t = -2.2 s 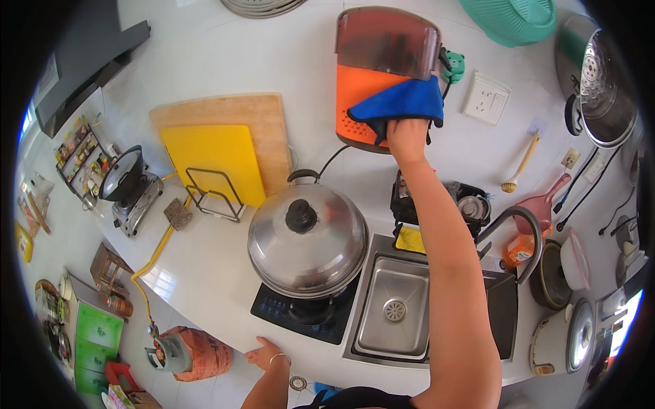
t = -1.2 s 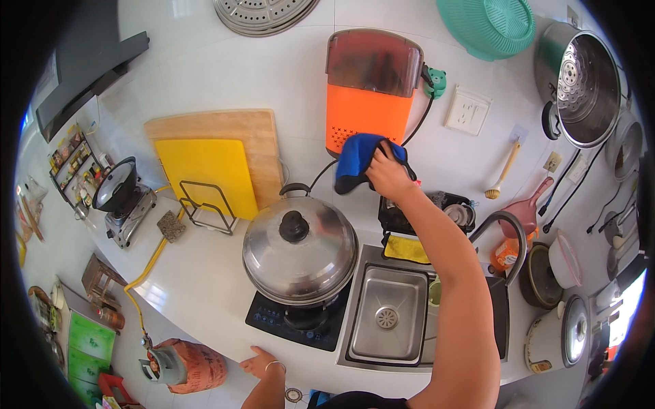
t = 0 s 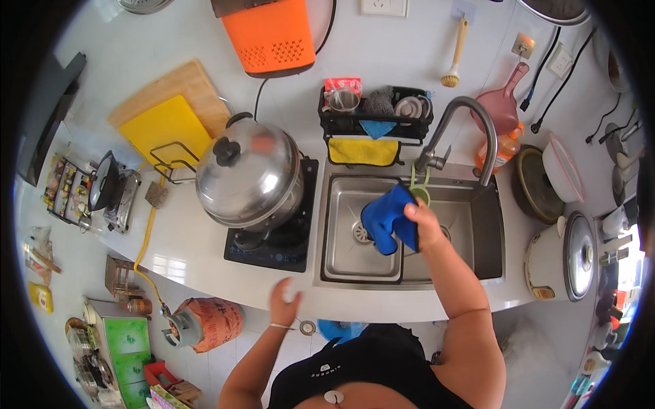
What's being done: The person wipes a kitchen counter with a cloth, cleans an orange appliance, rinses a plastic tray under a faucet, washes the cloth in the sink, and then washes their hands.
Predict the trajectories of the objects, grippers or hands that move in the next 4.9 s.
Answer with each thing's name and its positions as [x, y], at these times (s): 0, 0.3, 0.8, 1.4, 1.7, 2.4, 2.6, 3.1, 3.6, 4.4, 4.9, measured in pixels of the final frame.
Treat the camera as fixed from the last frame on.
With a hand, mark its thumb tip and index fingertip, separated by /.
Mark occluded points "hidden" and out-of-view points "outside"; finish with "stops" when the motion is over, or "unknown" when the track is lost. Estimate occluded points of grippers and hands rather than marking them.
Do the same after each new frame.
blue cleaning cloth: [390, 219] [372, 216] [373, 161] [370, 156] [371, 141] [395, 183] [394, 220] [418, 286] [443, 277] [457, 248] [449, 244]
left hand: [300, 295]/[287, 280] [350, 227]/[349, 220] [335, 157]/[327, 157] [332, 141]/[321, 132] [338, 134]/[324, 121] [392, 150]/[392, 139] [386, 181]/[389, 167] [399, 301]/[392, 275] [436, 272]/[439, 258] [452, 242]/[454, 232] [441, 234]/[447, 228]
right hand: [407, 205]/[387, 203] [390, 230]/[391, 227] [402, 179]/[402, 173] [403, 150]/[409, 152] [409, 142]/[416, 142] [408, 193]/[407, 163] [411, 218]/[405, 189] [437, 279]/[432, 278] [510, 166]/[505, 167] [502, 120]/[496, 126] [480, 154]/[476, 156]

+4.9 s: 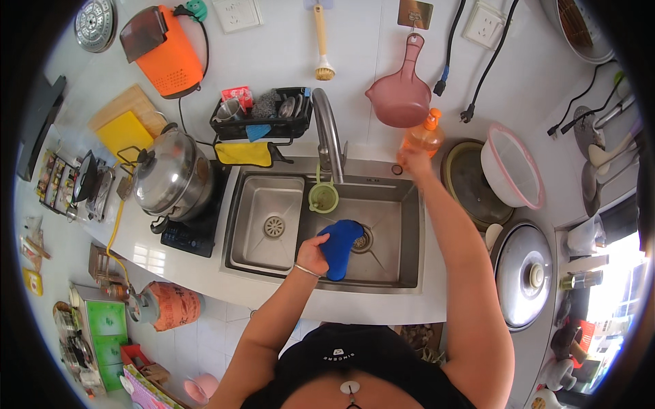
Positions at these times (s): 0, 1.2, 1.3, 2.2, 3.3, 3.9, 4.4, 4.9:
blue cleaning cloth: [340, 245] [356, 248] [358, 224] [333, 227] [361, 235] [361, 235] [360, 235] [346, 249]
left hand: [328, 234]/[340, 229] [339, 213]/[351, 211] [333, 209]/[345, 207] [332, 212]/[344, 218] [357, 215]/[362, 223] [349, 218]/[351, 221] [351, 216]/[358, 219] [348, 213]/[355, 214]
right hand: [403, 151]/[400, 152] [340, 215]/[347, 205] [330, 227]/[335, 212] [328, 232]/[335, 229] [371, 196]/[368, 203] [344, 217]/[348, 220] [351, 209]/[354, 213] [340, 216]/[344, 217]

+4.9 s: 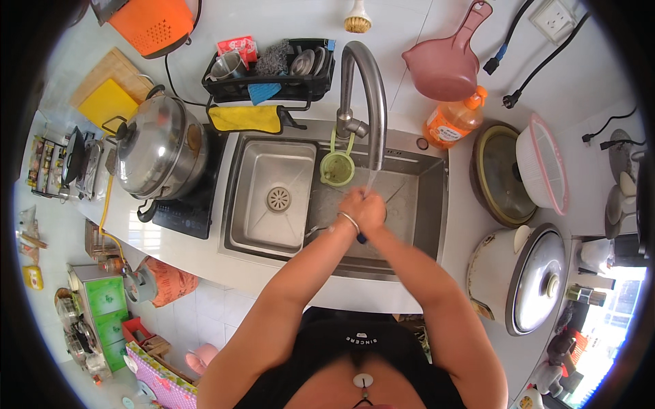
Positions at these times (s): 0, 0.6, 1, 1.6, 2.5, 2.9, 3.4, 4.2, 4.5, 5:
blue cleaning cloth: [362, 229] [357, 200] [375, 216] [359, 211] [370, 209] [365, 216] hidden hidden hidden [371, 205]
left hand: [366, 188]/[373, 189] [356, 191]/[366, 192] [370, 190]/[376, 193] [365, 205]/[361, 207] [383, 227]/[374, 194] [377, 231]/[367, 230] [371, 212]/[372, 196] [375, 225]/[372, 225] [369, 197]/[377, 179] [366, 196]/[369, 186]
right hand: [358, 192]/[362, 193] [356, 188]/[362, 193] [368, 183]/[371, 188] [371, 128]/[371, 124] [374, 213]/[372, 202] [379, 222]/[366, 203] [369, 217]/[369, 195] [378, 211]/[377, 202] [369, 209]/[375, 211] [366, 209]/[373, 212]

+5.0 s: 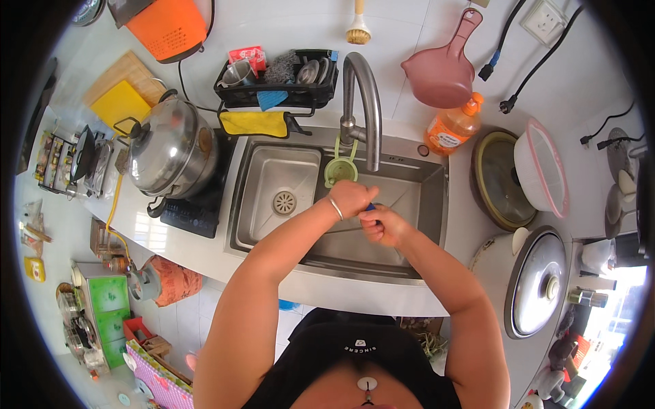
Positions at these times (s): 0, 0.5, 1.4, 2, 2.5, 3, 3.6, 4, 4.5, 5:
blue cleaning cloth: [370, 209] [366, 189] [307, 197] [258, 115] [263, 123] stops
left hand: [366, 200]/[369, 191] [347, 197]/[345, 188] [275, 195]/[269, 189] [230, 109]/[220, 96] [248, 124]/[255, 115] [251, 122]/[254, 117] [288, 188]/[281, 191] [347, 236]/[335, 235] [369, 256]/[362, 255] [371, 200]/[366, 186]
right hand: [365, 212]/[372, 215] [377, 194]/[375, 188] [347, 193]/[343, 186] [291, 118]/[292, 96] [270, 111]/[280, 108] [282, 126]/[284, 115] [461, 140]/[452, 138] [480, 98]/[472, 105] [478, 101]/[469, 106] [376, 182]/[355, 188]

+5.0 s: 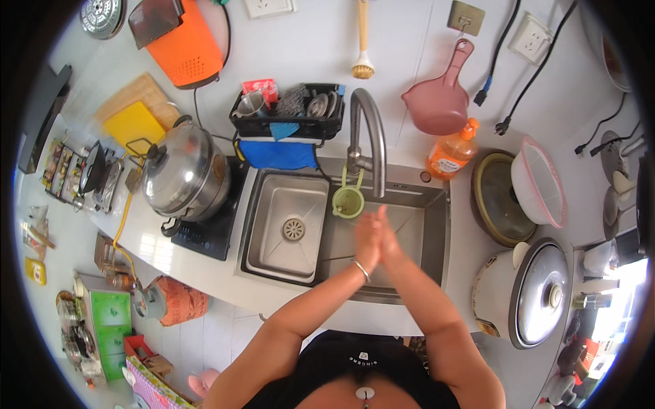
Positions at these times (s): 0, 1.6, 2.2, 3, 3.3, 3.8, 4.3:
left hand: [380, 225]/[375, 213] [384, 237]/[386, 217] [394, 224]/[385, 223] [384, 215]/[403, 225] [385, 202]/[385, 209] [375, 201]/[375, 195] [386, 235]/[395, 201]
right hand: [385, 208]/[364, 214] [390, 209]/[376, 224] [363, 222]/[366, 219] [381, 201]/[380, 200] [377, 218]/[380, 214] [383, 207]/[368, 208] [389, 201]/[377, 209]

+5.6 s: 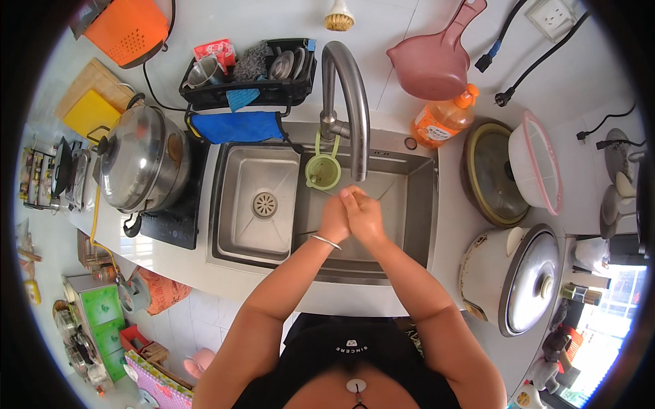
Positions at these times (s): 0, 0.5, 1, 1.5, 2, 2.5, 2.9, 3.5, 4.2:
left hand: [363, 213]/[365, 203] [376, 207]/[368, 197] [364, 216]/[393, 206] [346, 194]/[366, 203] [352, 184]/[365, 187] [360, 183]/[357, 184] [344, 188]/[349, 186] [333, 185]/[356, 186] [370, 207]/[375, 213]
right hand: [347, 190]/[342, 202] [340, 192]/[347, 195] [363, 163]/[354, 164] [358, 130]/[351, 115] [347, 184]/[350, 184] [363, 190]/[346, 190] [326, 191]/[329, 196] [336, 186]/[336, 187] [333, 184]/[331, 187]

